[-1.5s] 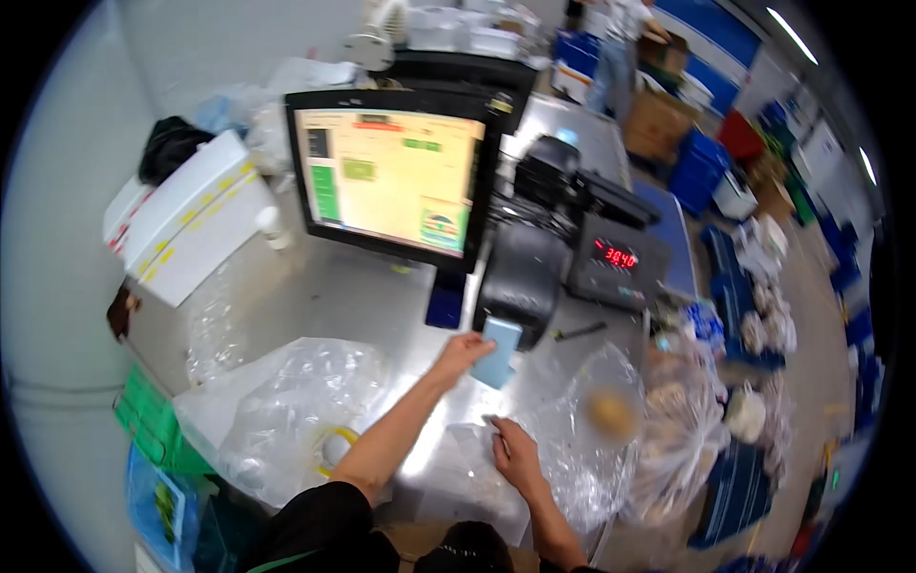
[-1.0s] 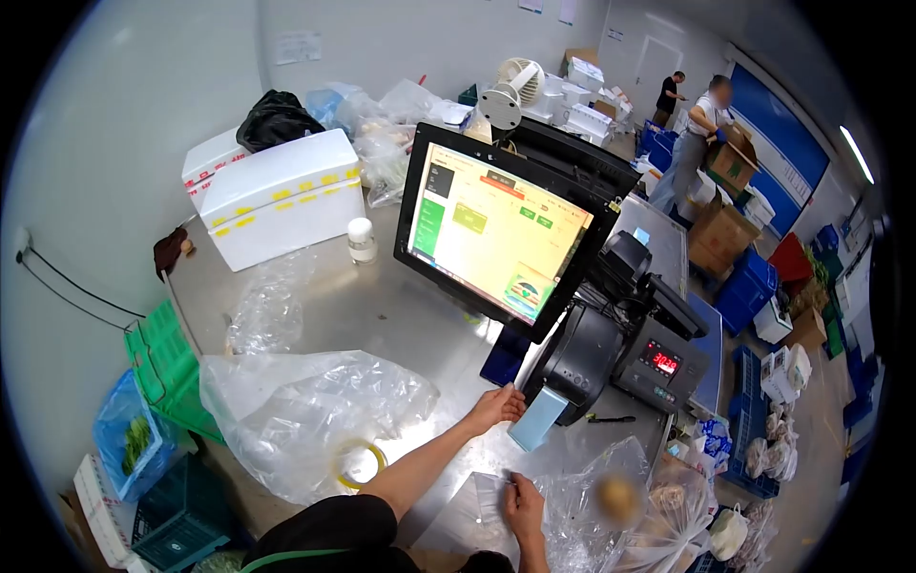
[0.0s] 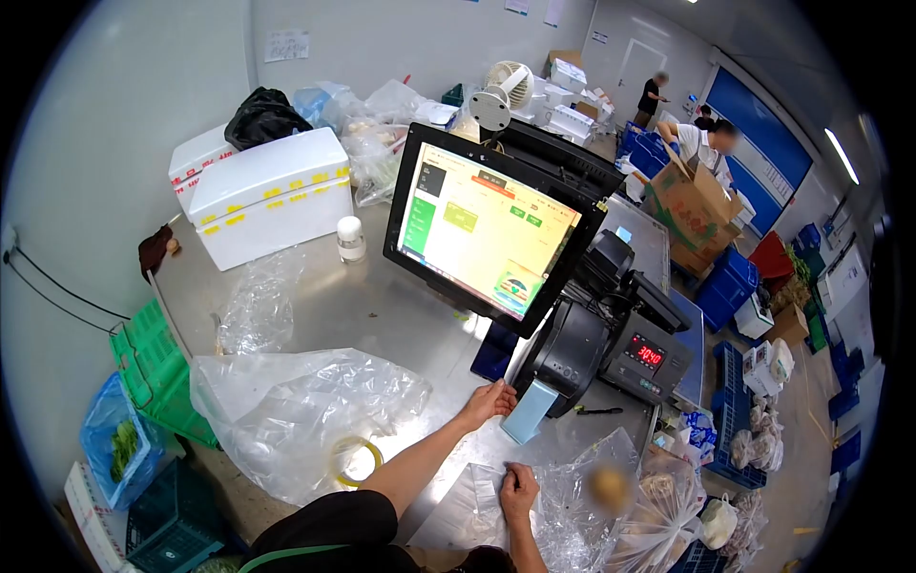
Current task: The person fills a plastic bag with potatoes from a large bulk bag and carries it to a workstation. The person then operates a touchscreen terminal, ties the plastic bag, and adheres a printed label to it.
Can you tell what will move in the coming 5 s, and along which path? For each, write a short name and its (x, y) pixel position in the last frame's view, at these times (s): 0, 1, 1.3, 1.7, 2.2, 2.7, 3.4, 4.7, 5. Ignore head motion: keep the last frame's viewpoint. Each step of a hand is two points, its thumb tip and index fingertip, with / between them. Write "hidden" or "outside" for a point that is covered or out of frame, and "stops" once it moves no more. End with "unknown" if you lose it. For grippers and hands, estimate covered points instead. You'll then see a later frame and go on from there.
white printed label: hidden hidden hidden (542, 393) (542, 393) (542, 393) (543, 394) (557, 500) (552, 522)
left hand: (500, 379)/(514, 393) (503, 382)/(515, 394) (507, 385)/(517, 396) (511, 390)/(518, 397) (512, 392)/(518, 398) (515, 397)/(521, 399) (526, 405)/(531, 399) (528, 397)/(526, 401) (529, 398)/(525, 402)
right hand: (513, 473)/(509, 466) (515, 471)/(512, 465) (514, 473)/(512, 465) (514, 472)/(512, 464) (514, 471)/(512, 464) (514, 472)/(511, 465) (541, 419)/(549, 408) (568, 504)/(566, 503) (563, 525)/(562, 523)

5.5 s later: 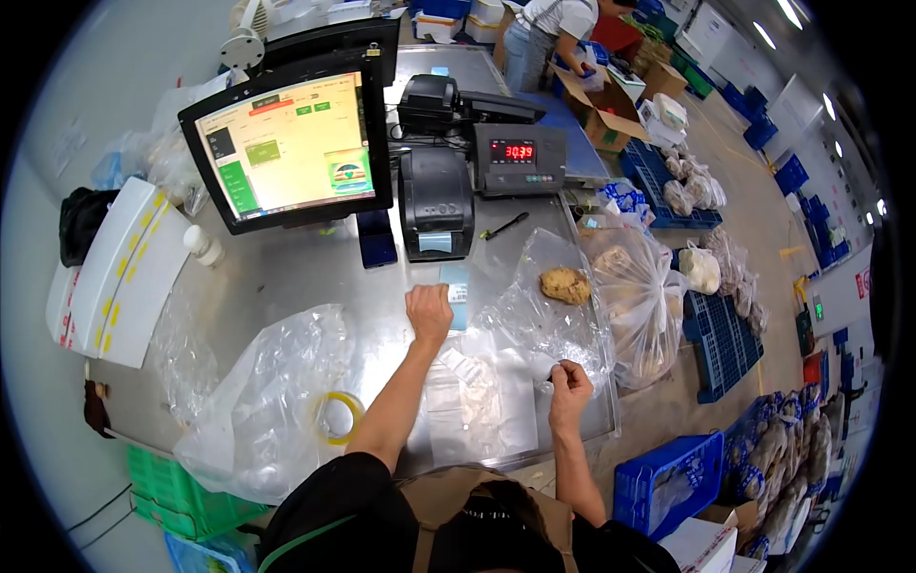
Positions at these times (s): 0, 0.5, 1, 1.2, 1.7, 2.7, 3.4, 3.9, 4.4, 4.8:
white printed label: (542, 367) (651, 375) (689, 341) (674, 344) stops
light blue label backing strip: (454, 297) (502, 335) (554, 375) (613, 384) (666, 415) (713, 409) hidden hidden hidden hidden
left hand: (444, 290)/(444, 289) (485, 320)/(491, 314) (553, 380)/(541, 364) (611, 383)/(607, 377) (668, 399)/(661, 400) (718, 400)/(717, 394) (647, 279)/(647, 278) (683, 285)/(680, 286) (683, 338)/(679, 340) (688, 315)/(686, 311)
right hand: (557, 367)/(555, 364) (665, 381)/(662, 378) (694, 345)/(695, 346) (666, 348)/(675, 340) (679, 399)/(675, 387) (734, 418)/(736, 410) (744, 345)/(743, 339) (730, 295)/(726, 290) (706, 276)/(703, 272) (668, 294)/(664, 295)

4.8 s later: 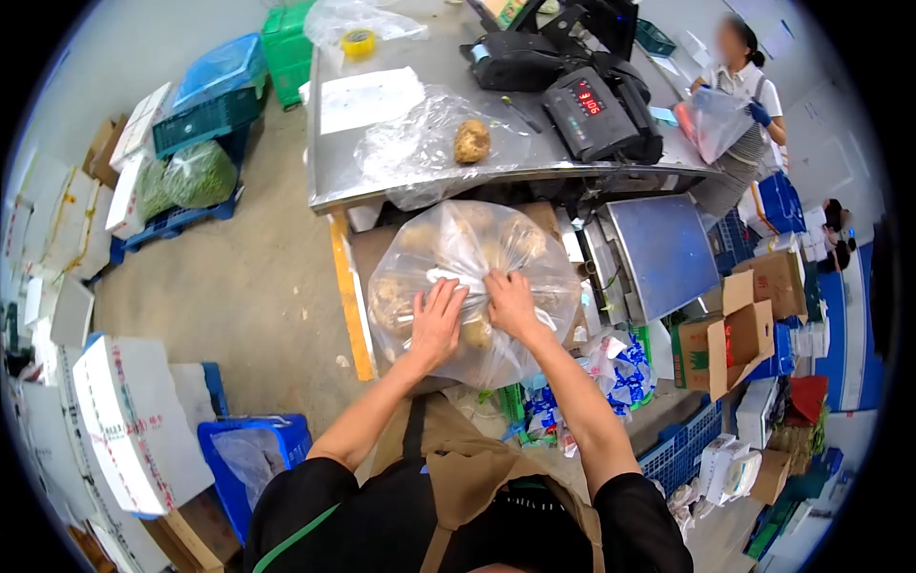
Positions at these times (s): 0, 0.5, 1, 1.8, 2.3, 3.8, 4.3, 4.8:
clear plastic bag of potatoes: (472, 294) (476, 293) (477, 293) (513, 372) (524, 518) outside outside (693, 505)
white printed label: (421, 345) (420, 346) (422, 347) hidden hidden (521, 569) (573, 551) (672, 488)
left hand: (458, 320)/(461, 294) (490, 312)/(481, 291) (496, 315)/(479, 291) (482, 425)/(487, 409) (488, 549)/(496, 546) (564, 558)/(564, 554) (605, 522)/(603, 515) (699, 449)/(694, 447)
right hand: (493, 301)/(487, 280) (497, 300)/(494, 290) (495, 308)/(493, 297) (485, 433)/(487, 422) (477, 550)/(482, 544) outside outside (679, 528)/(675, 526)

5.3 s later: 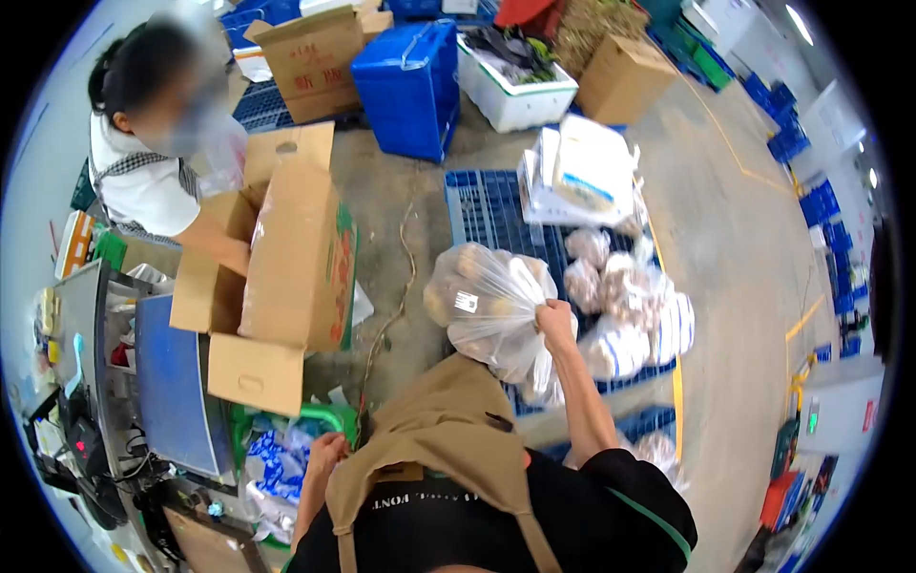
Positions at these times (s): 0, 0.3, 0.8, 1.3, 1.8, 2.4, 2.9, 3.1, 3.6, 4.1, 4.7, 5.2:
clear plastic bag of potatoes: (494, 308) (508, 223) (503, 218) (475, 246) hidden hidden hidden hidden hidden hidden hidden hidden
white printed label: (467, 302) (484, 221) (474, 211) hidden hidden hidden hidden hidden hidden hidden hidden hidden
left hand: (343, 438)/(344, 436) (365, 412)/(364, 415) (369, 355)/(369, 365) (358, 478)/(361, 475) outside outside outside outside outside outside unknown
right hand: (538, 311)/(533, 314) (525, 240)/(522, 241) (509, 243)/(515, 236) (460, 341)/(457, 343) (319, 505)/(318, 500) outside outside outside outside unknown

